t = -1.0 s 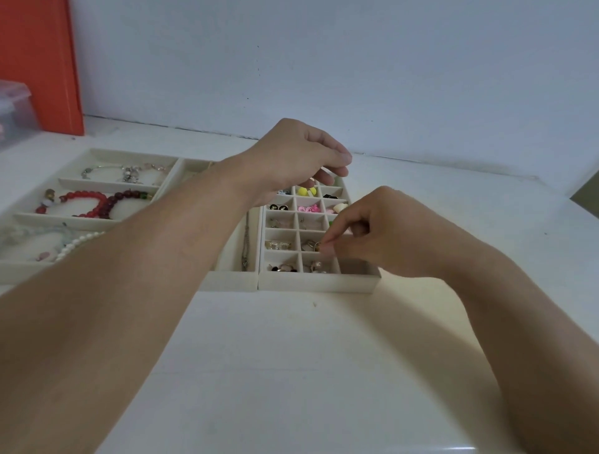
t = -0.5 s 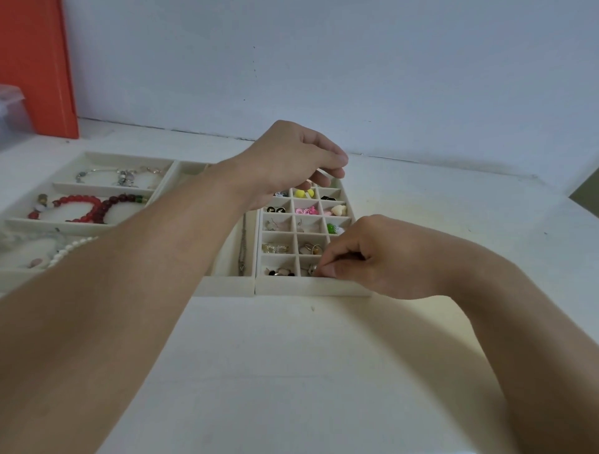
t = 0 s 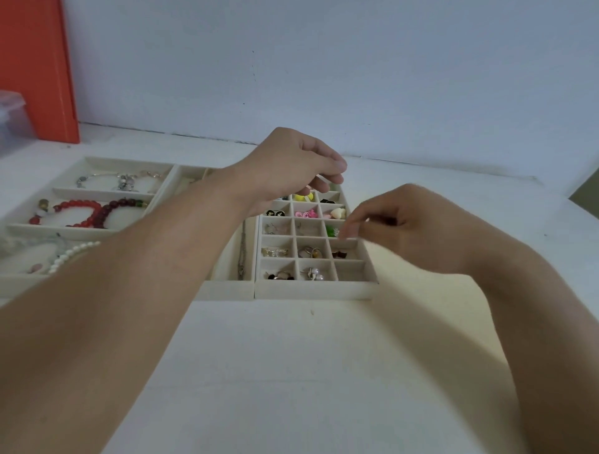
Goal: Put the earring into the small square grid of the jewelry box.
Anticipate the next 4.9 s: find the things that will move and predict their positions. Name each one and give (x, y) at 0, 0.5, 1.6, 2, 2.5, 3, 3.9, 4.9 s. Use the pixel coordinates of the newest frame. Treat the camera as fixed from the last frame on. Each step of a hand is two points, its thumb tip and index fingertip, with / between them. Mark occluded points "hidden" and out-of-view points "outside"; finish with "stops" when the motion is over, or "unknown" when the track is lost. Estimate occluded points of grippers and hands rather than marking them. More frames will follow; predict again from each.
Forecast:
small gold earring: hidden (402, 233) (384, 191) (386, 178) (379, 190) (370, 212) (351, 275) (344, 277)
small gold earring: hidden (412, 243) (412, 243) (412, 243) (412, 243) (412, 243) (396, 227) (357, 275)
left hand: (337, 168)/(340, 170) (343, 180)/(346, 181) (368, 192)/(363, 199) (386, 184)/(384, 191) (382, 195)/(371, 201) (371, 218)/(370, 213) (357, 271)/(359, 270) (350, 232)/(345, 229)
right hand: (352, 224)/(343, 239) (421, 217)/(418, 214) (388, 188)/(387, 196) (385, 178)/(386, 183) (374, 194)/(376, 193) (376, 225)/(375, 197) (392, 225)/(398, 224) (353, 268)/(350, 272)

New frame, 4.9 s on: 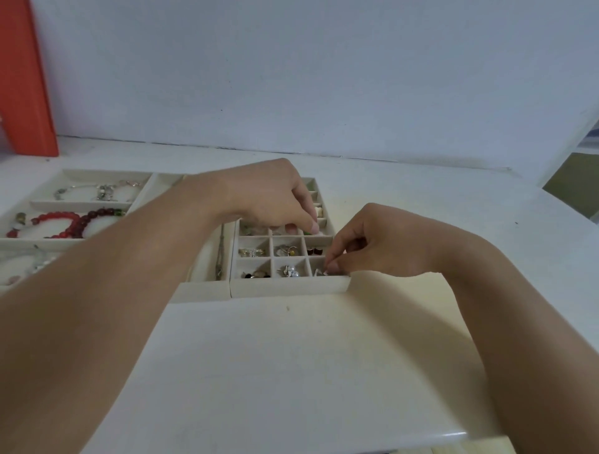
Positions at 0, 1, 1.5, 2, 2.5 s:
small gold earring: (328, 270) (333, 269) (322, 247) (328, 229) (328, 246)
left hand: (322, 230)/(318, 227) (315, 210)/(314, 212) (323, 246)/(324, 237) (324, 235)/(324, 234) (328, 246)/(327, 251)
right hand: (326, 264)/(323, 268) (332, 264)/(334, 270) (331, 240)/(335, 253) (328, 221)/(339, 228) (329, 239)/(336, 248)

